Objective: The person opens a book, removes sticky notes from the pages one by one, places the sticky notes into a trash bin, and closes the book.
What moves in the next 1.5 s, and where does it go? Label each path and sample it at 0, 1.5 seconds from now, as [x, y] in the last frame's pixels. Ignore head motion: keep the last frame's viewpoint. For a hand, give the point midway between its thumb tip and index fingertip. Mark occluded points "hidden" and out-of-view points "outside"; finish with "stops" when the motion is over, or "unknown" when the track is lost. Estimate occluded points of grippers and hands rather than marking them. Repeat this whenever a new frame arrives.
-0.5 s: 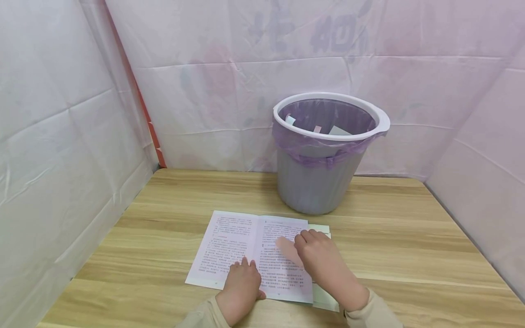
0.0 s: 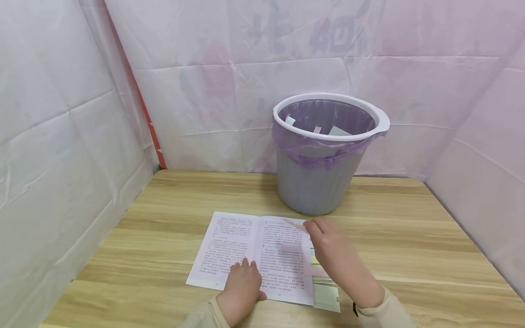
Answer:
pink square sticky note: [297, 226] [331, 128]
right hand: [319, 230] [355, 112]

